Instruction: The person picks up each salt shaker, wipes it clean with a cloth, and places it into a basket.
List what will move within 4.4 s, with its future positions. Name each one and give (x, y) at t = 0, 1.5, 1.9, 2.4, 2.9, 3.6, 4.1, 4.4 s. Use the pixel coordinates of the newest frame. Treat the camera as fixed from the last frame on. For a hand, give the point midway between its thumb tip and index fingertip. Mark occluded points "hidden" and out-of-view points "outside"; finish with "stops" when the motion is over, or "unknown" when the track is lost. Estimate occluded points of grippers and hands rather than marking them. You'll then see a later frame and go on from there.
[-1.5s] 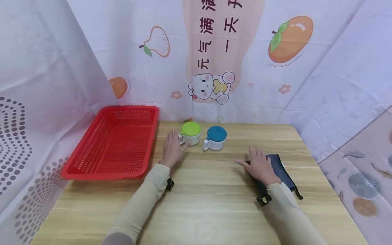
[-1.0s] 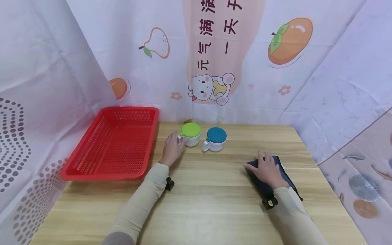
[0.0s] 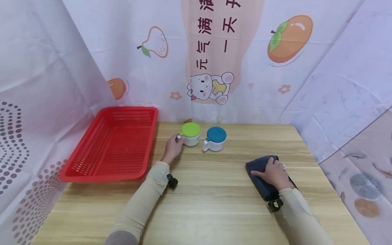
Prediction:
white salt shaker with green lid: (190, 134) (190, 134) (190, 134) (189, 135) (190, 137) (193, 139) (196, 145) (201, 151)
dark gray folded cloth: (268, 178) (268, 179) (269, 180) (268, 181) (266, 180) (259, 178) (255, 177) (253, 177)
left hand: (179, 136) (180, 137) (180, 137) (178, 138) (178, 140) (181, 142) (184, 149) (188, 154)
right hand: (263, 168) (266, 170) (266, 168) (265, 168) (261, 167) (255, 162) (250, 162) (248, 162)

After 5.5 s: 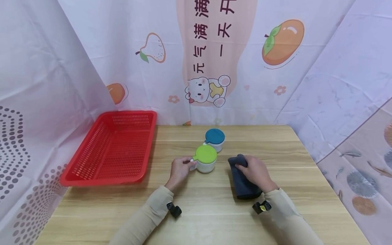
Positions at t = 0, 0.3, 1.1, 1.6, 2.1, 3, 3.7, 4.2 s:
dark gray folded cloth: (243, 179) (243, 179) (240, 179) (235, 181) (227, 186) (217, 191) (220, 192) (223, 189)
right hand: (238, 165) (238, 166) (236, 167) (231, 169) (224, 174) (213, 178) (214, 179) (219, 177)

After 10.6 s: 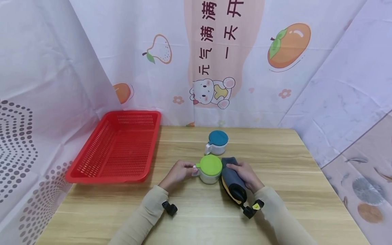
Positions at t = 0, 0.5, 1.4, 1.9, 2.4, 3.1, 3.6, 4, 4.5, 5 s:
dark gray folded cloth: (233, 181) (232, 187) (233, 190) (235, 187) (236, 182) (235, 180) (236, 184) (236, 188) stops

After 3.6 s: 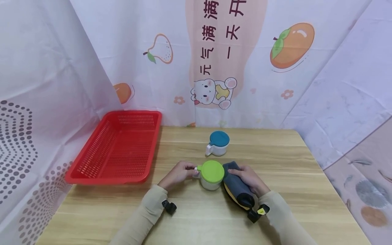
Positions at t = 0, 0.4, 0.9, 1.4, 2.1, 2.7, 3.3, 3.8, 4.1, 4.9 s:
dark gray folded cloth: (237, 186) (237, 189) (238, 192) (239, 189) (238, 182) (236, 174) (234, 172) (239, 182) (239, 187) (239, 190)
right hand: (228, 173) (229, 176) (229, 179) (228, 176) (227, 173) (223, 167) (221, 164) (226, 170) (228, 174) (228, 176)

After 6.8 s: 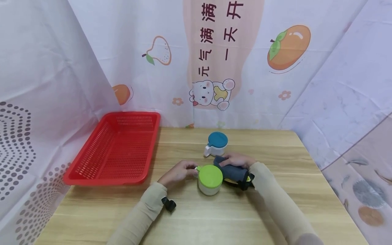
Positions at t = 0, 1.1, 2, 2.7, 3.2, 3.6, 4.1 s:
dark gray folded cloth: (232, 171) (222, 166) (229, 174) (233, 179) stops
right hand: (218, 167) (206, 162) (217, 166) (222, 167) stops

